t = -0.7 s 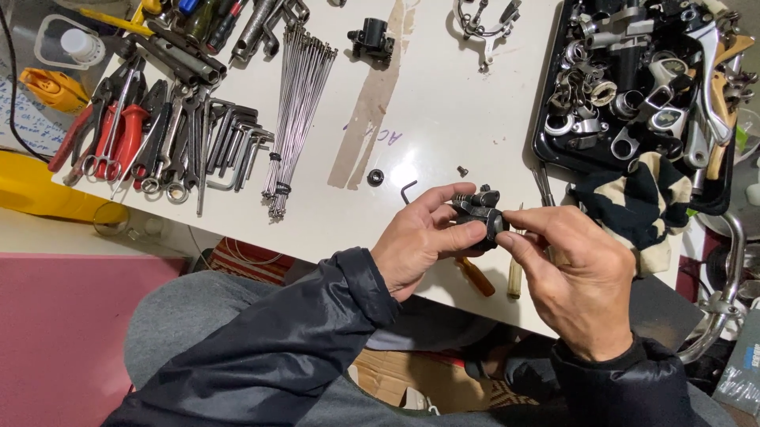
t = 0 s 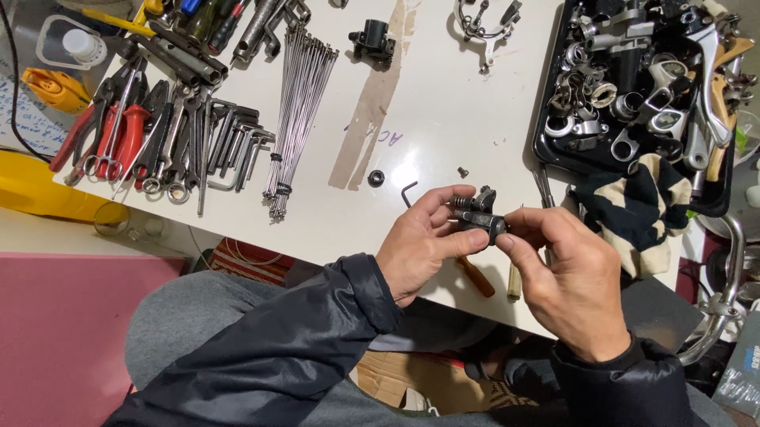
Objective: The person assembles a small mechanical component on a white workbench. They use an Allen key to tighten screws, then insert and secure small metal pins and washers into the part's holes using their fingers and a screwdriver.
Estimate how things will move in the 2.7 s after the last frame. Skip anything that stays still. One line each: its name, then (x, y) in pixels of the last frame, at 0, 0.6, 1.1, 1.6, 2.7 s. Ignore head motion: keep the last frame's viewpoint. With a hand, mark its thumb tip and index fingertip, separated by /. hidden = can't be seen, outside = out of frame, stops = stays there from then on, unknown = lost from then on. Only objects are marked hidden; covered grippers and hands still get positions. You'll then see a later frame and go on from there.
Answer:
long steel Allen key: hidden (528, 263) (528, 263) (524, 249) (528, 246)
left hand: (477, 243)/(472, 192) (470, 231)/(474, 191) (458, 204)/(470, 179) (480, 228)/(475, 179) (494, 251)/(490, 189)
right hand: (506, 240)/(510, 227) (529, 226)/(518, 216) (548, 264)/(547, 260) (528, 268)/(538, 267) (559, 265)/(549, 261)

